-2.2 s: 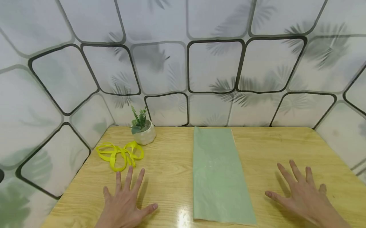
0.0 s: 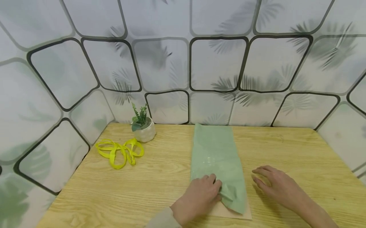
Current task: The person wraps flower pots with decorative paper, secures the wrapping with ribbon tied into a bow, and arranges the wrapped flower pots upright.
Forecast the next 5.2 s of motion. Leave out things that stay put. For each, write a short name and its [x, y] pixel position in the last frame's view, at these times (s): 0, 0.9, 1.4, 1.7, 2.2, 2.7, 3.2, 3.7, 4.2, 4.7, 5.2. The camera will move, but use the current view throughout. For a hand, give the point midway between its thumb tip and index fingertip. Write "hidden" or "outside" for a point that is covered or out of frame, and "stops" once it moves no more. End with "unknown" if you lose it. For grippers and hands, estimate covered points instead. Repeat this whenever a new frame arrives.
left hand: [219, 192] [213, 174] [196, 169] [188, 170] [183, 174] [183, 176] [175, 182] [170, 185] [167, 188] [176, 186] [175, 184]
right hand: [251, 176] [234, 195] [238, 199] [241, 199] [247, 200] [255, 196] [258, 196] stops

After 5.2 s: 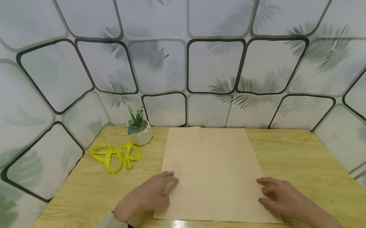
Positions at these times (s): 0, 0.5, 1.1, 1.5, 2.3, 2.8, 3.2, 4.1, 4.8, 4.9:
small plant in white pot: [140, 131] [140, 131] [140, 130] [140, 129] [140, 129] [141, 130] [147, 130] [171, 133] [196, 137] [201, 138]
left hand: [173, 188] [142, 147] [137, 131] [137, 129] [137, 128] [138, 129] [147, 131] [170, 134] [194, 138] [199, 138]
right hand: [259, 198] [260, 200] [259, 195] [257, 191] [259, 190] [256, 188] [251, 186] [252, 198] stops

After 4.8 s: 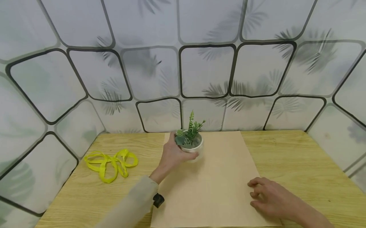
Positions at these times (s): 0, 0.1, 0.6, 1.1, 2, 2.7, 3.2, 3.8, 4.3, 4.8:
small plant in white pot: [191, 141] [196, 142] [219, 147] [228, 150] [224, 152] [225, 151] [224, 151] [229, 148] stops
left hand: [190, 142] [194, 143] [217, 146] [225, 147] [216, 150] [212, 151] [212, 151] [213, 146] [216, 150] [216, 149]
right hand: [251, 203] [251, 202] [251, 202] [250, 202] [241, 176] [229, 150] [228, 152] [235, 147] stops

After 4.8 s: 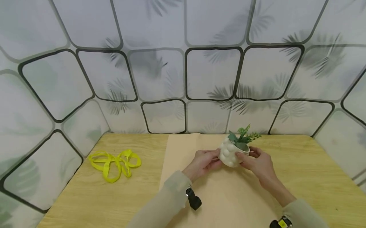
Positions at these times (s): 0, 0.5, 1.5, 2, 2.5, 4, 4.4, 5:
small plant in white pot: [235, 149] [234, 147] [236, 151] [240, 153] [240, 154] [240, 162] stops
left hand: [220, 151] [219, 146] [222, 147] [227, 147] [229, 149] [231, 164] [231, 162] [187, 159]
right hand: [241, 149] [243, 148] [240, 157] [243, 159] [242, 162] stops

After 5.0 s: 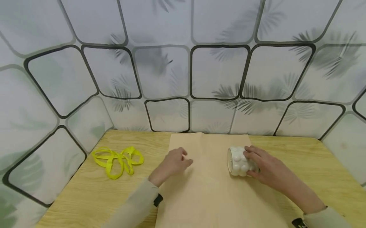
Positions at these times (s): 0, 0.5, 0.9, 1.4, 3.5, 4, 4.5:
small plant in white pot: [242, 161] [242, 162] [241, 162] [242, 162] [231, 161] stops
left hand: [190, 158] [169, 160] [169, 158] [172, 160] unknown
right hand: [245, 164] [245, 164] [246, 164] [246, 164] [233, 164] stops

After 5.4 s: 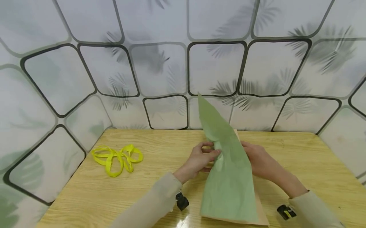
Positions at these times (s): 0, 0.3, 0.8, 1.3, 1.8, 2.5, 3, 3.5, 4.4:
green and peach wrapping paper: [229, 168] [230, 167] [233, 167] [241, 162] [238, 168] stops
left hand: [217, 147] [217, 147] [216, 147] [214, 148] [220, 150] [219, 151] [210, 143] [214, 145] [210, 152]
right hand: [231, 156] [242, 138] [241, 141] [259, 153] [259, 160] [229, 153] [229, 156] [230, 157] [232, 158]

